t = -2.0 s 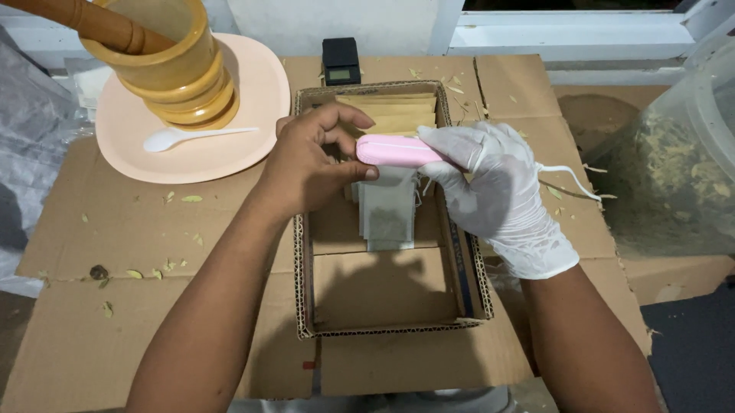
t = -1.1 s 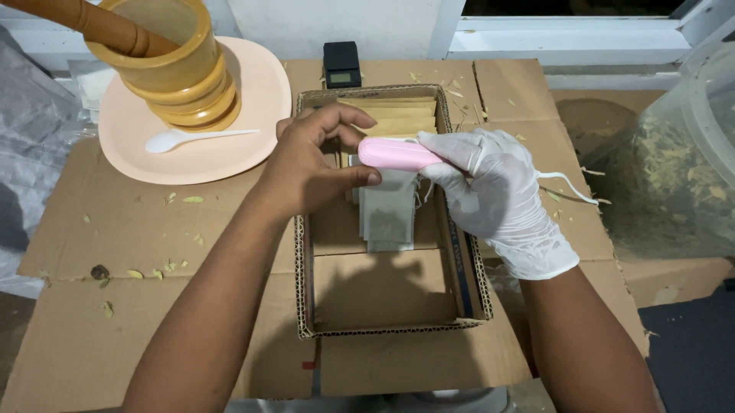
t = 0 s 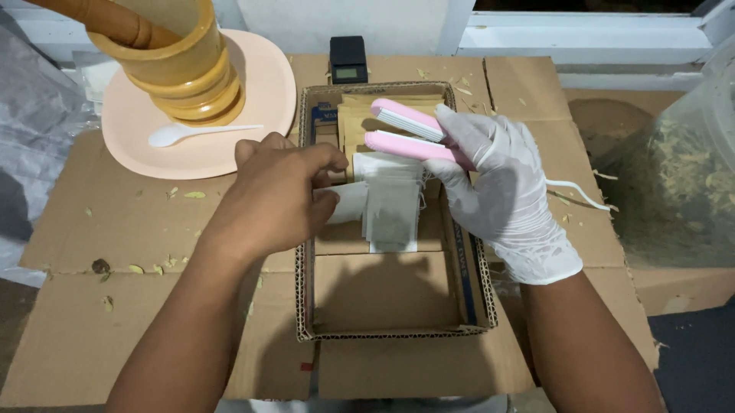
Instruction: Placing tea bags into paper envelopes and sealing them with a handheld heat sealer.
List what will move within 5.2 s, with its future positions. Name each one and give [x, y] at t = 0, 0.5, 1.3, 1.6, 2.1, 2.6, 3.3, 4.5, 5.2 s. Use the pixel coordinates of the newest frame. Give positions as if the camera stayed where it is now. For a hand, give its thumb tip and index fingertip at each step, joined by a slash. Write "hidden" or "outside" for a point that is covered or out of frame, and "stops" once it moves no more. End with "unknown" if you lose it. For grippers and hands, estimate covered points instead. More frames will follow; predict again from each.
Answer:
pink handheld heat sealer: [439, 140] [439, 141] [438, 152] [461, 167] [605, 203] [596, 196] [619, 196] [584, 230] [584, 230]
white tea bag with string: [347, 202] [338, 181] [335, 202] [334, 212] stops
brown paper envelope: hidden hidden hidden hidden [484, 228] [484, 228] [505, 216] [369, 190] [382, 146]
left hand: [324, 205]/[340, 175] [338, 198]/[331, 164] [375, 213]/[381, 137] [405, 181]/[396, 120] [534, 195]/[550, 168] [544, 184]/[542, 176] [502, 154]/[510, 157] [381, 176]/[372, 134] [405, 203]/[370, 95]
right hand: [432, 158]/[442, 113] [431, 156]/[440, 112] [427, 169]/[431, 118] [446, 185]/[449, 134] [543, 204]/[584, 210] [549, 217]/[579, 204] [519, 220]/[550, 222] [390, 161]/[395, 84] [411, 126]/[432, 78]

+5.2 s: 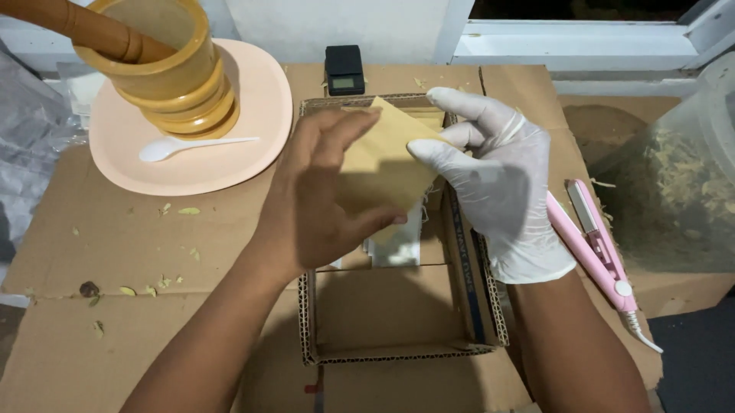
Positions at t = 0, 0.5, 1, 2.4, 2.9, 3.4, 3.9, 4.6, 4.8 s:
white tea bag with string: [332, 264] [332, 264] [332, 264] [332, 264] [332, 264] [323, 235] [379, 191] [443, 152] [453, 150]
brown paper envelope: [385, 164] [382, 177] [392, 183] [374, 170] [377, 175] [374, 174] [379, 158] [373, 174] [367, 168]
left hand: [407, 219]/[371, 111] [370, 176]/[361, 125] [377, 185]/[347, 103] [376, 159]/[368, 146] [370, 163]/[366, 145] [367, 165]/[357, 145] [373, 161]/[361, 135] [364, 162]/[361, 142] [356, 154]/[352, 130]
right hand: [414, 143]/[434, 94] [399, 165]/[411, 97] [423, 166]/[406, 145] [401, 159]/[403, 132] [370, 268]/[327, 267] [339, 290]/[328, 270] [405, 221]/[405, 203] [450, 155]/[445, 160] [470, 144]/[471, 141]

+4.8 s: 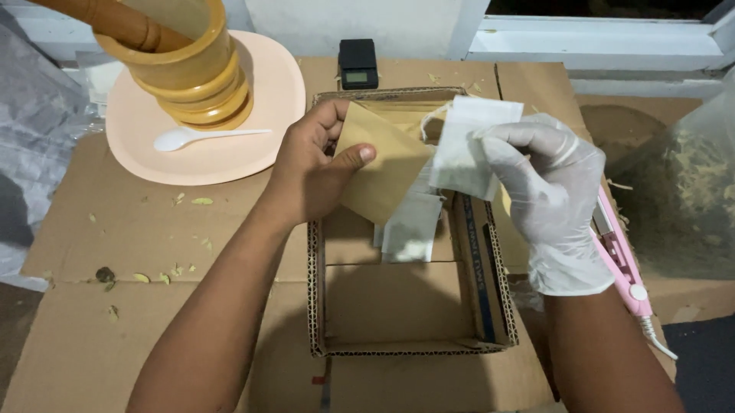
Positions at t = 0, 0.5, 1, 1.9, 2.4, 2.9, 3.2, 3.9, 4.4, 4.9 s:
white tea bag with string: [472, 146] [433, 180] [425, 192] [436, 218] stops
brown paper envelope: [381, 163] [373, 164] [375, 165] [381, 172] [395, 190] [410, 180] [416, 187] [410, 190] [401, 203] [400, 207]
left hand: [371, 148]/[367, 124] [363, 147]/[364, 119] [366, 147]/[364, 116] [372, 153]/[371, 120] [403, 191]/[399, 127] [417, 214]/[417, 142] [423, 236]/[425, 151] [432, 201]/[413, 162] [388, 177]/[389, 175] [389, 179]/[393, 184]
right hand: [488, 141]/[488, 138] [452, 207]/[433, 187] [443, 224]/[425, 216] [454, 168]/[453, 150] [435, 164]/[444, 123] [442, 154]/[451, 120] [438, 163]/[449, 122] [430, 172]/[444, 127] [419, 190]/[427, 146] [415, 189]/[421, 144]

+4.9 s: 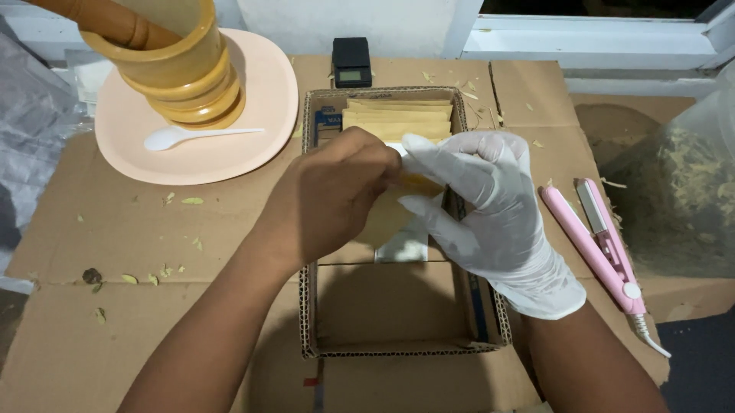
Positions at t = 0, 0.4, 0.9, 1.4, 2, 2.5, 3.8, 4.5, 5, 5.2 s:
brown paper envelope: [390, 206] [385, 206] [391, 219] [399, 181] [404, 167] [412, 163] [407, 172] [418, 173] [415, 173] [403, 173]
left hand: [380, 178]/[384, 183] [367, 167]/[378, 167] [405, 186]/[406, 159] [421, 230]/[402, 129] [399, 232]/[380, 140] [389, 230]/[384, 100] [409, 217]/[390, 142] [413, 229]/[382, 140] [425, 229]/[403, 132] [420, 207]/[389, 140]
right hand: [406, 188]/[410, 142] [415, 173]/[407, 155] [416, 178]/[442, 118] [419, 184]/[450, 100] [434, 160]/[456, 101] [441, 156]/[467, 95] [409, 193]/[439, 103] [415, 193]/[445, 106] [400, 200]/[429, 105] [410, 197]/[414, 114]

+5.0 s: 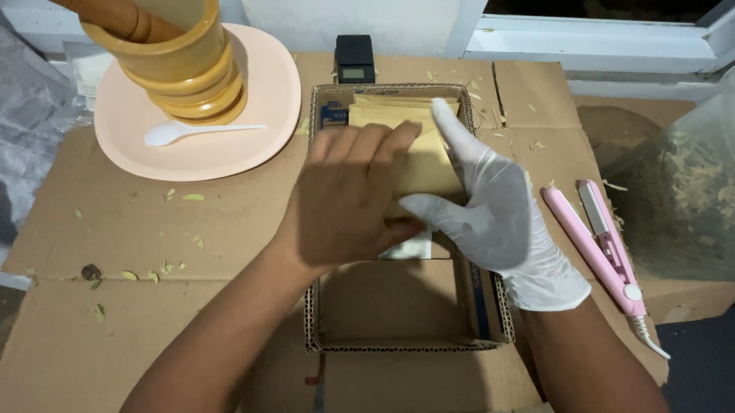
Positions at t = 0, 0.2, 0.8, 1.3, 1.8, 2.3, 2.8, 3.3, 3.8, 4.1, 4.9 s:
white tea bag with string: [429, 218] [429, 218] [429, 218] [429, 218] [429, 218] [437, 192] [445, 150] [472, 135] [457, 144] [444, 143] [426, 138]
brown paper envelope: [421, 172] [410, 172] [410, 172] [404, 171] [399, 175] stops
left hand: [429, 229]/[410, 131] [426, 206]/[396, 139] [447, 226]/[395, 128] [423, 212]/[400, 130] [421, 207]/[391, 147] [416, 218]/[393, 152] [419, 213]/[385, 143] [416, 216]/[382, 138] [410, 223]/[389, 142] [417, 223]/[388, 143] [420, 216]/[382, 139]
right hand: [407, 199]/[437, 104] [418, 197]/[423, 113] [414, 195]/[435, 115] [401, 196]/[434, 95] [451, 151]/[479, 81] [444, 173]/[450, 115] [483, 138]/[464, 124] [469, 146]/[488, 109] [461, 147]/[475, 112] [444, 153]/[458, 123] [423, 165]/[436, 129]

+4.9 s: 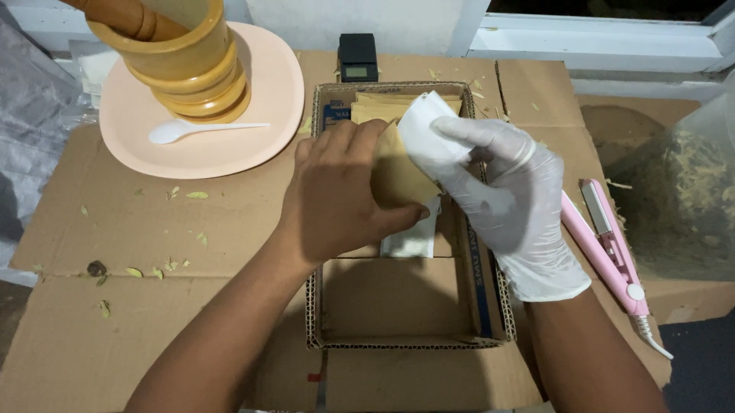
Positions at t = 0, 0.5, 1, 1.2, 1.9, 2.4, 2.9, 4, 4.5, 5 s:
white tea bag with string: [431, 135] [422, 133] [415, 136] [409, 134] [410, 141] [407, 145] [404, 145] [403, 144] hidden hidden
brown paper envelope: [399, 172] [394, 168] [392, 168] [392, 168] [391, 168] [391, 168] [392, 168] [389, 167] [397, 166] [393, 149]
left hand: [424, 214]/[386, 137] [425, 203]/[375, 127] [424, 205]/[375, 130] [420, 205]/[374, 138] [422, 205]/[372, 125] [419, 203]/[372, 128] [416, 208]/[372, 135] [418, 201]/[374, 121] [418, 210]/[390, 126] [391, 179]/[375, 118]
right hand: [427, 163]/[441, 127] [429, 160]/[436, 125] [420, 173]/[421, 137] [414, 176]/[408, 147] [420, 178]/[425, 127] [417, 183]/[420, 132] [413, 186]/[412, 136] [414, 182]/[418, 131] [413, 175]/[429, 113] [419, 135]/[426, 61]

